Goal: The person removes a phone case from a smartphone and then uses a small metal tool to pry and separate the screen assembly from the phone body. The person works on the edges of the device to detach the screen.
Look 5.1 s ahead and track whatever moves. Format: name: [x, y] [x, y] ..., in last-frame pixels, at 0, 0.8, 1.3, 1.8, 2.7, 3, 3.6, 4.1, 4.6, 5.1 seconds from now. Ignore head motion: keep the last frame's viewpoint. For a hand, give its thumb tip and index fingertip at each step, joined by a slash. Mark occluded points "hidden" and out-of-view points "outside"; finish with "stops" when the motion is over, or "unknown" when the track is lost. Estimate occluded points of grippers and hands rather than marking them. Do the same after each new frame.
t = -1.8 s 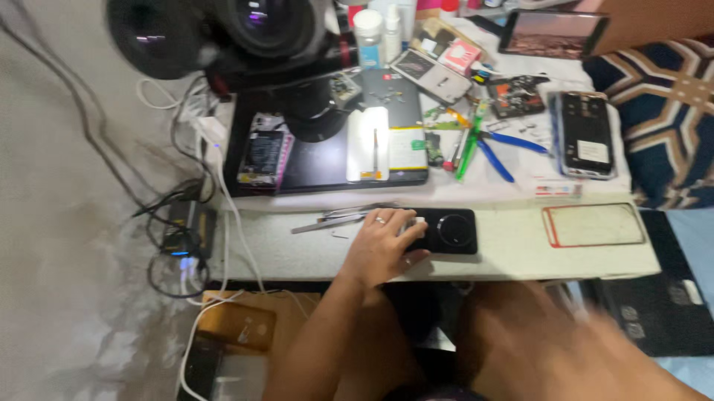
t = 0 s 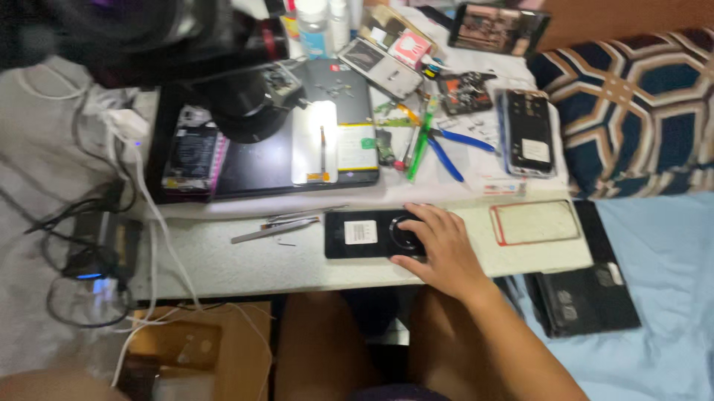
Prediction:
black smartphone with round camera: [379, 234] [380, 233] [380, 234] [378, 241] [386, 242] [388, 222] [387, 211] [386, 216] stops
right hand: [395, 261]/[402, 224] [396, 259]/[405, 220] [401, 262]/[406, 230] [396, 268]/[402, 235] [404, 262]/[417, 231] [425, 218]/[419, 209] [414, 225]/[424, 195] [438, 220]/[447, 192] [434, 222]/[448, 199] [446, 216]/[464, 192]

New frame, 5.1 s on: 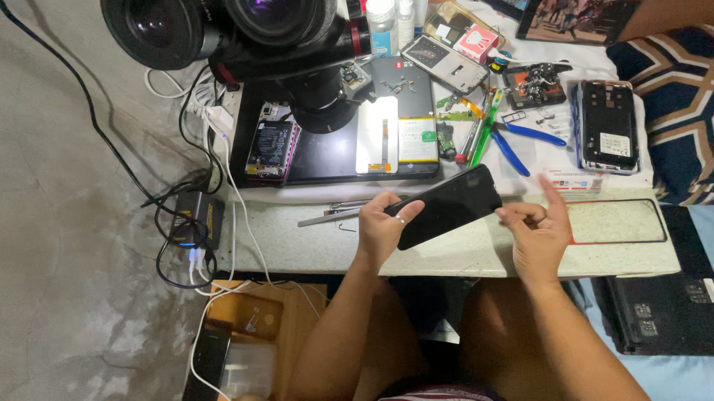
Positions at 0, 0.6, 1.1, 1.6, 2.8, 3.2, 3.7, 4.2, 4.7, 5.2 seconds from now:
black smartphone with round camera: [444, 207] [470, 211] [490, 214] [479, 209] [323, 153] stops
opened phone body with exposed battery: [270, 141] [270, 141] [270, 141] [270, 141] [270, 141] [273, 137] [262, 130] [381, 248] [447, 215] [449, 215]
pink phone back cover: [293, 146] [293, 146] [293, 146] [293, 146] [293, 146] [292, 137] [279, 127] [387, 261] [450, 197] [450, 195]
left hand: [420, 206]/[406, 215] [461, 251]/[440, 234] [462, 270]/[451, 232] [454, 267]/[451, 232] [323, 172]/[319, 178] [298, 159]/[273, 155] [279, 158]/[248, 140] [365, 285]/[357, 249] [422, 247]/[421, 191] [424, 242]/[412, 192]
right hand: [511, 211]/[532, 187] [512, 218]/[505, 180] [539, 198]/[492, 173] [531, 197]/[483, 174] [483, 208]/[472, 178] [469, 225]/[480, 175] [465, 211]/[461, 185] [449, 220]/[449, 203] [479, 213]/[491, 180] [480, 218]/[491, 183]

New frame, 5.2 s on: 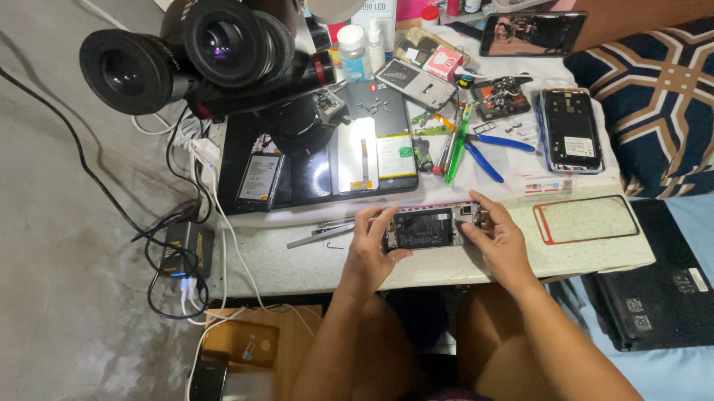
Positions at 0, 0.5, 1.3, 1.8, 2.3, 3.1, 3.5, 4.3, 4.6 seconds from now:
opened phone body with exposed battery: [431, 227] [428, 230] [425, 222] [393, 206] [395, 209] [413, 240] [417, 239] [429, 237] [429, 237]
pink phone back cover: [430, 208] [429, 210] [449, 236] [438, 220] [482, 232] [489, 240] [445, 238] [436, 236] [437, 237]
left hand: [411, 255]/[395, 207] [412, 255]/[395, 213] [398, 230]/[392, 211] [367, 222]/[359, 204] [371, 226]/[361, 207] [402, 243]/[403, 218] [421, 270]/[417, 238] [423, 269]/[413, 226] [424, 268]/[414, 227]
right hand: [464, 228]/[470, 193] [465, 224]/[466, 197] [465, 245]/[470, 187] [473, 238]/[475, 188] [525, 232]/[526, 207] [546, 244]/[540, 225] [485, 224]/[480, 202] [540, 156]/[589, 107] [553, 147]/[603, 101]

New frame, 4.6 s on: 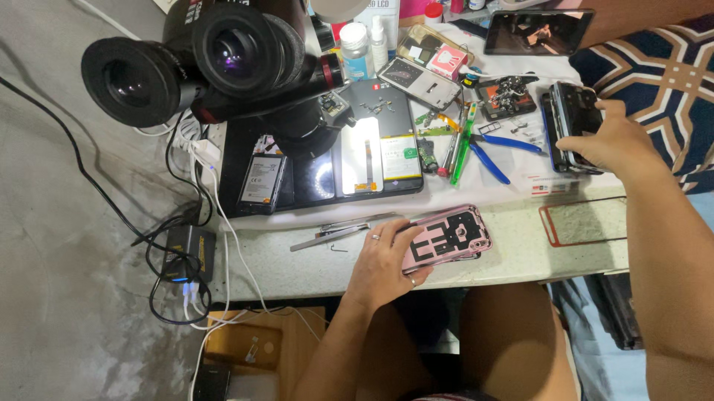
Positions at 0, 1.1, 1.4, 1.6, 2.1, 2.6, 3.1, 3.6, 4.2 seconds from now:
pink phone back cover: [441, 238] [443, 236] [437, 219] [441, 209] [441, 215] [440, 215] [447, 195] [558, 137] [551, 122]
stack of dismantled phones: [575, 125] [582, 119] [585, 117] [587, 117] [571, 124] [570, 122] [587, 117] [610, 109] [583, 119]
left hand: [427, 270]/[418, 228] [429, 268]/[415, 224] [426, 253]/[409, 213] [431, 243]/[415, 207] [434, 248]/[413, 214] [435, 248]/[412, 211] [452, 239]/[417, 196] [560, 158]/[538, 116] [597, 160]/[578, 118]
right hand: [556, 147]/[607, 100] [570, 136]/[613, 96] [573, 137]/[615, 94] [575, 139]/[617, 93] [546, 154]/[595, 100] [537, 154]/[592, 94] [558, 135]/[610, 87] [582, 125]/[633, 79] [561, 142]/[605, 90]

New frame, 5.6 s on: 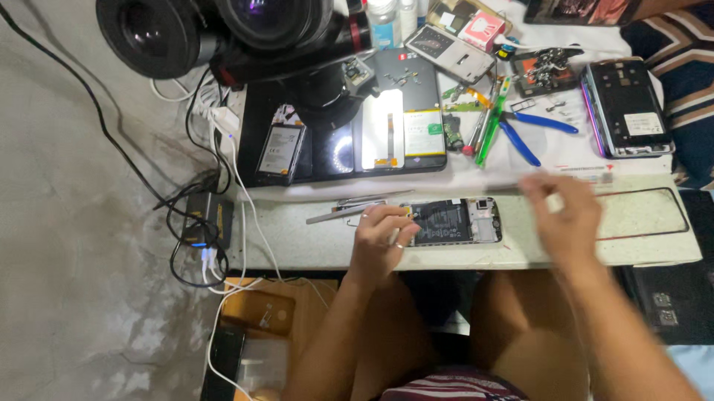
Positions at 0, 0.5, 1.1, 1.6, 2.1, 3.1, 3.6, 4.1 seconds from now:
metal tweezers: [336, 215] [336, 215] [336, 215] [336, 215] [336, 215] [336, 215] [347, 195] [343, 194]
left hand: [416, 232]/[407, 221] [435, 255]/[415, 190] [434, 221]/[426, 208] [411, 203]/[408, 195] [410, 205]/[407, 195] [344, 216]/[337, 211] [346, 202]/[341, 194] [340, 209]/[338, 192]
right hand: [525, 188]/[531, 179] [465, 252]/[478, 192] [465, 253]/[470, 194] [467, 251]/[475, 199] [467, 252]/[472, 206] [465, 250]/[478, 231] stops

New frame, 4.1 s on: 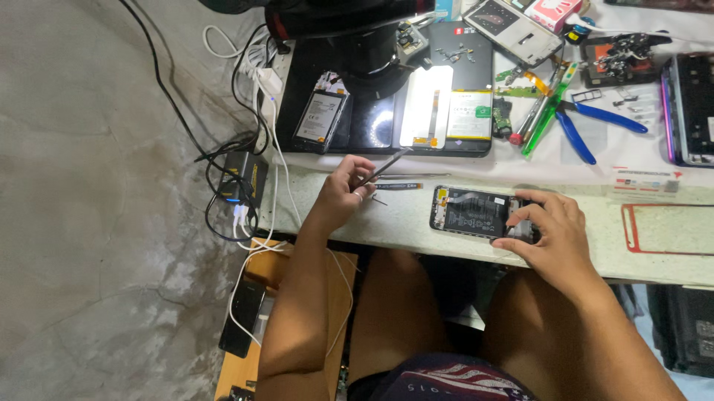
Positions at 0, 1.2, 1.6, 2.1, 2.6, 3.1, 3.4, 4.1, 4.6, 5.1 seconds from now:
metal tweezers: [379, 170] [360, 187] stops
thin metal pry tool: [411, 175] [411, 175] [411, 175] [432, 173] [411, 170] [399, 196] [386, 203] [399, 220] [412, 237] [408, 237]
left hand: [373, 187]/[373, 170] [374, 191]/[364, 187] [390, 182]/[394, 175] [397, 173]/[393, 174] [400, 177]/[408, 172] [425, 198]/[421, 193] [424, 202]/[422, 196] [433, 220]/[431, 216] [439, 229]/[441, 222] [437, 230]/[437, 225]
right hand: [497, 245]/[515, 227] [497, 246]/[518, 240] [494, 245]/[516, 236] [494, 245]/[514, 235] [499, 232]/[518, 213] [489, 208]/[490, 200] stops

